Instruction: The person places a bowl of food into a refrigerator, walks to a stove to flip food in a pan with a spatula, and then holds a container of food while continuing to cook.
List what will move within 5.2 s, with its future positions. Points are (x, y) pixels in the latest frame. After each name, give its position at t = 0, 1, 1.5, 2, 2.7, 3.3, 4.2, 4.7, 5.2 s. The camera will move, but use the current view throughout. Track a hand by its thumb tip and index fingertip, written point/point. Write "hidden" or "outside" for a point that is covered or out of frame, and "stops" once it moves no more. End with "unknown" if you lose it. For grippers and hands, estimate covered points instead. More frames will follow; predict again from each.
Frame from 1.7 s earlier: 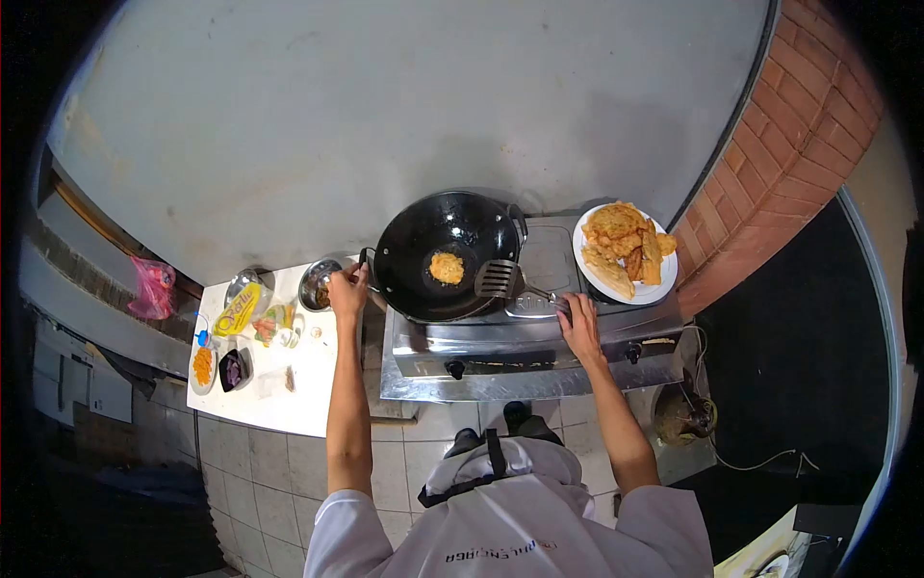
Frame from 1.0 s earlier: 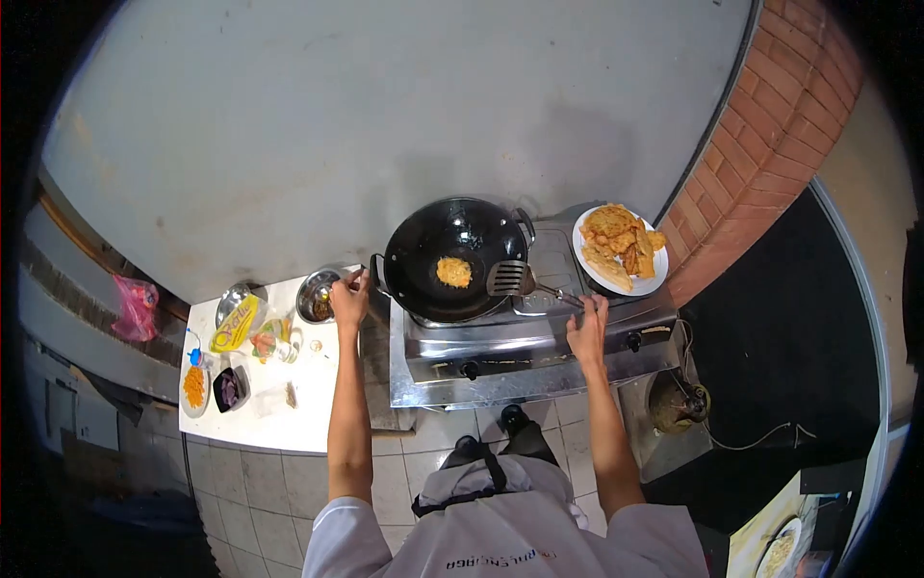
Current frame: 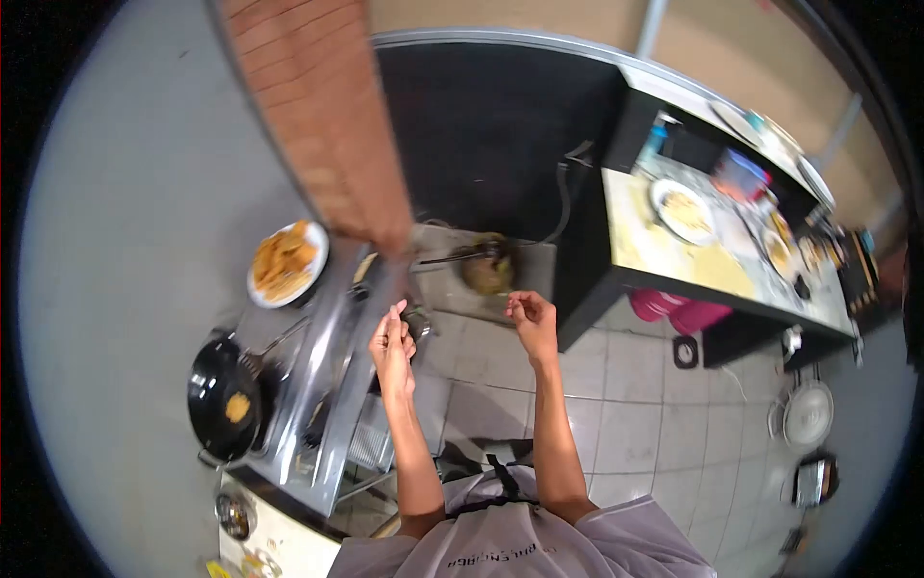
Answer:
clear plastic container of batter with spoon: hidden (810, 289) (810, 289) (810, 289) (810, 289) (810, 289) (819, 265) (735, 270) (695, 353)
left hand: (394, 311)/(405, 304) (702, 264)/(700, 267) (739, 249)/(736, 250) (744, 253)/(742, 242) (739, 263)/(729, 235) (742, 260)/(732, 238) (758, 262)/(755, 256) (724, 279)/(717, 275) (680, 392)/(668, 367)
right hand: (513, 299)/(508, 296) (756, 326)/(753, 323) (763, 293)/(761, 292) (759, 259)/(764, 254) (750, 257)/(753, 256) (801, 278)/(799, 281) (826, 279)/(822, 283) (769, 272)/(767, 274) (735, 325)/(737, 329)

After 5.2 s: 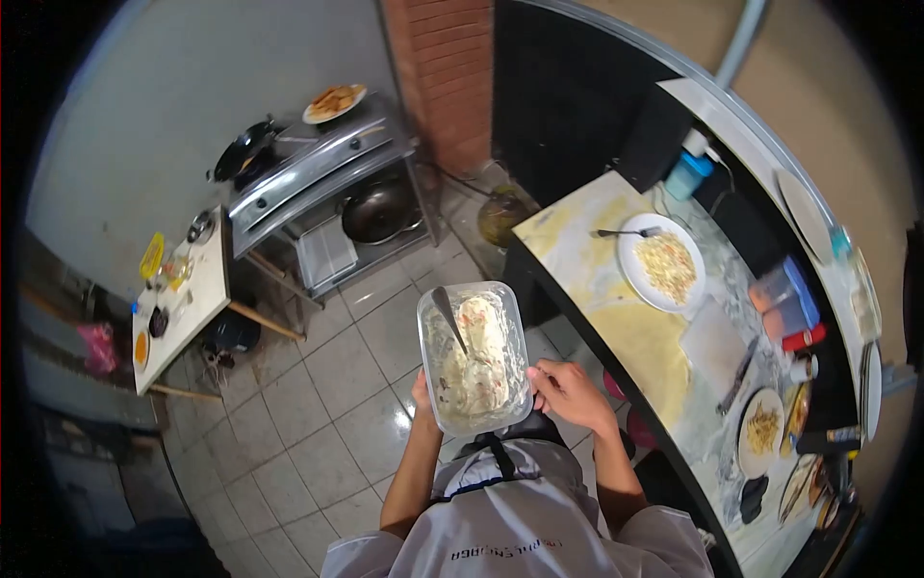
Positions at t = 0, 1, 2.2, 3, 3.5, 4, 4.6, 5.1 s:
slotted spatula with metal handle: (289, 139) (289, 139) (289, 139) (253, 128) (250, 134) stops
clear plastic container of batter with spoon: (474, 358) (326, 276) (226, 216) (189, 217) (178, 225) hidden hidden hidden
left hand: (415, 367)/(448, 347) (297, 303)/(311, 285) (212, 240)/(219, 241) (180, 242)/(183, 247) (175, 246)/(179, 235) unknown
right hand: (528, 373)/(541, 391) (372, 185)/(363, 175) (312, 152)/(312, 140) (267, 132)/(277, 131) (254, 129)/(263, 128) (250, 132)/(255, 134) stops

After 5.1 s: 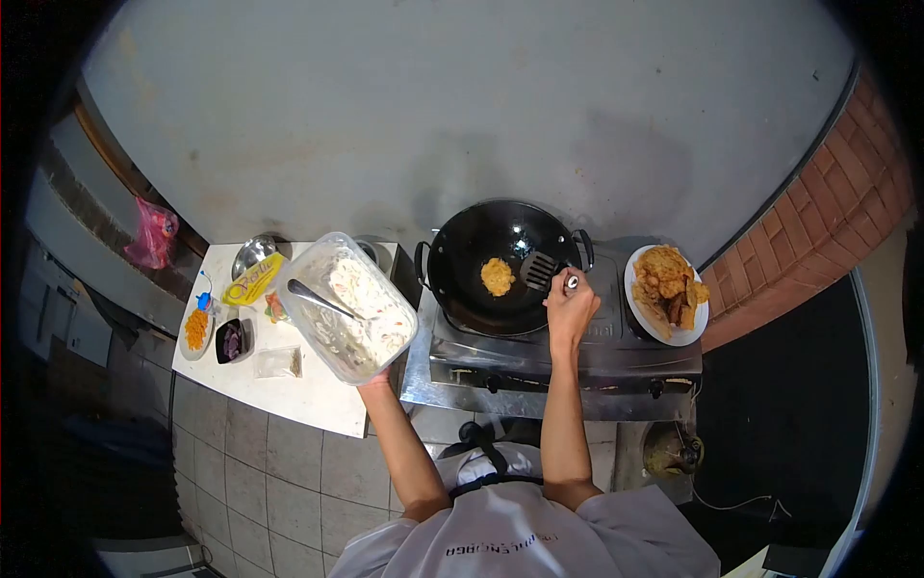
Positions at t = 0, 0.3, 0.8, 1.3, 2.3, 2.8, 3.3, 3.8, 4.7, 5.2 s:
slotted spatula with metal handle: (552, 275) (537, 277) (534, 270) (518, 265) (533, 285) (521, 288) (521, 281) (520, 279) (508, 247) (531, 224)
clear plastic container of batter with spoon: hidden hidden (341, 307) hidden hidden hidden hidden hidden (344, 350) (337, 361)
right hand: (563, 270)/(561, 272) (549, 269)/(548, 274) (552, 263)/(546, 272) (536, 261)/(534, 264) (559, 276)/(551, 292) (542, 276)/(541, 288) (542, 262)/(548, 280) (544, 263)/(549, 279) (521, 219)/(523, 240) (539, 199)/(541, 213)

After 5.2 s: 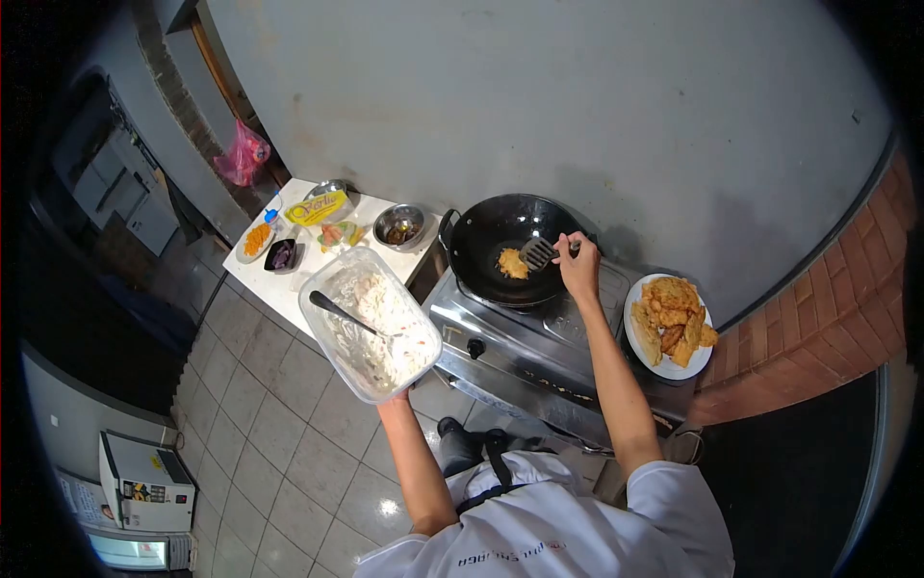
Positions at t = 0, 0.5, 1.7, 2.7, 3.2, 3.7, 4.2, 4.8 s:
slotted spatula with metal handle: (552, 251) (550, 248) (542, 270) (551, 297) (551, 296) (547, 292) (557, 295) (567, 300)
clear plastic container of batter with spoon: (370, 325) hidden hidden hidden hidden (453, 433) stops
right hand: (561, 234)/(561, 246) (558, 245)/(561, 247) (547, 271)/(549, 266) (557, 294)/(560, 292) (556, 288)/(560, 291) (554, 280)/(560, 284) (562, 283)/(569, 289) (572, 287)/(578, 290)

